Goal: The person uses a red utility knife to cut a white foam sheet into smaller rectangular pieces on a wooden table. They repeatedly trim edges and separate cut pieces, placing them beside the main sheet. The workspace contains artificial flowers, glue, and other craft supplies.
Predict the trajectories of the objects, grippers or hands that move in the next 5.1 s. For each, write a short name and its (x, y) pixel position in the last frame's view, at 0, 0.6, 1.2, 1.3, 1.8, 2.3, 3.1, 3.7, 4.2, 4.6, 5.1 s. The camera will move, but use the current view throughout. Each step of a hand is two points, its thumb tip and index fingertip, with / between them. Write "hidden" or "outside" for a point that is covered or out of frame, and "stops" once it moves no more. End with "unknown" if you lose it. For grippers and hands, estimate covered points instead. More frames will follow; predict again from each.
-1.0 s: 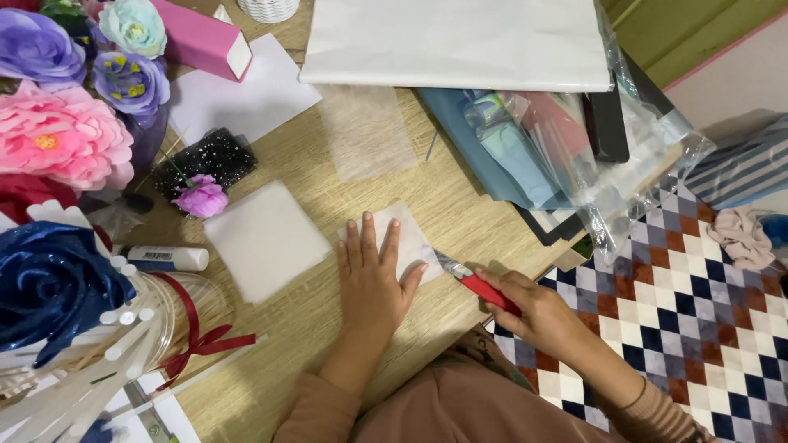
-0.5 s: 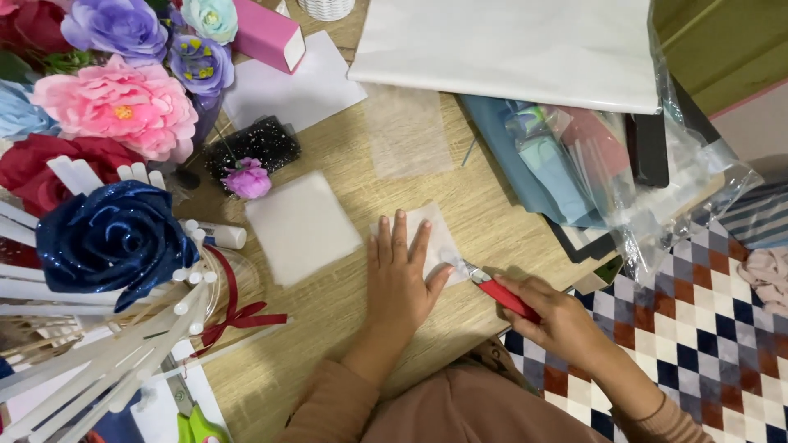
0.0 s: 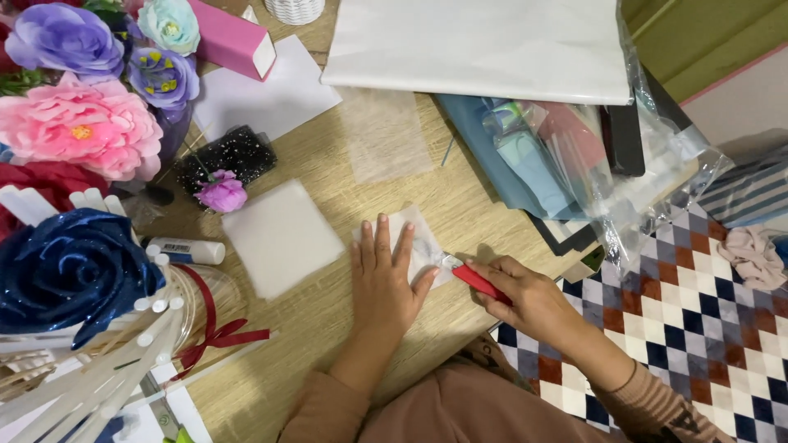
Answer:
red utility knife: (472, 278) (483, 278) (472, 262) (474, 257) (468, 253) (460, 241) (447, 229) (468, 209) (469, 215) stops
small white foam piece: (405, 251) (407, 250) (407, 251) (407, 251) (405, 251) (406, 250) (405, 250) (402, 252) (404, 255) (399, 265) (371, 262)
left hand: (438, 271)/(408, 226) (439, 272)/(407, 227) (438, 272)/(406, 226) (438, 272)/(406, 227) (438, 271)/(406, 227) (438, 272)/(407, 227) (437, 272)/(407, 227) (434, 271)/(403, 227) (436, 272)/(401, 224) (417, 261)/(380, 218) (352, 264)/(314, 229)
right hand: (479, 297)/(468, 266) (494, 297)/(484, 269) (477, 276)/(464, 248) (485, 275)/(473, 247) (477, 269)/(462, 241) (472, 255)/(457, 228) (460, 246)/(444, 219) (477, 235)/(479, 206) (408, 239)/(408, 207) (406, 243)/(396, 220) (396, 240)/(387, 206)

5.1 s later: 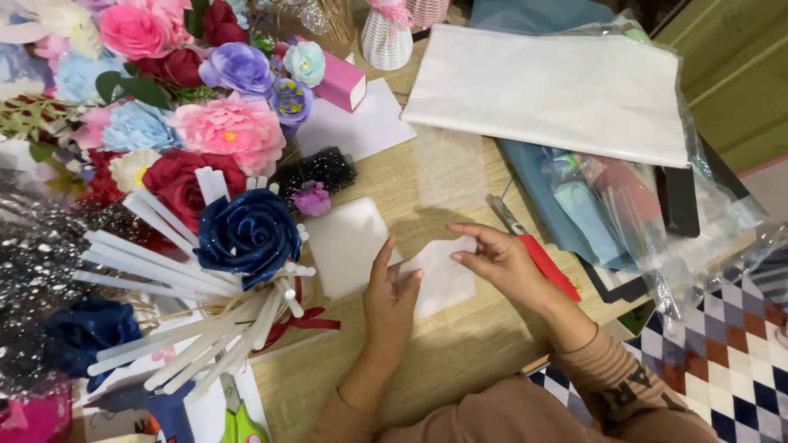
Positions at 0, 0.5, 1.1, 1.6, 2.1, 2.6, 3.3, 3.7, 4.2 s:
small white foam piece: (437, 274) (358, 245) stops
translucent rectangular foam sheet: (449, 165) (449, 165) (449, 165) (449, 165) (449, 165) (449, 165) (449, 165) (442, 170) (480, 258)
left hand: (416, 276)/(387, 239) (418, 307)/(422, 292) (408, 302)/(418, 290) (398, 289)/(397, 270) (386, 282)/(358, 256) (384, 284)/(347, 252) (384, 284)/(359, 253) (403, 286)/(396, 263) (472, 327)/(461, 284)
right hand: (458, 260)/(454, 227) (363, 223)/(355, 198) (362, 224)/(353, 192) (360, 225)/(350, 188) (404, 261)/(402, 228) (395, 280)/(392, 252) (375, 192)/(365, 184) (439, 229)/(418, 206) (512, 315)/(513, 319)

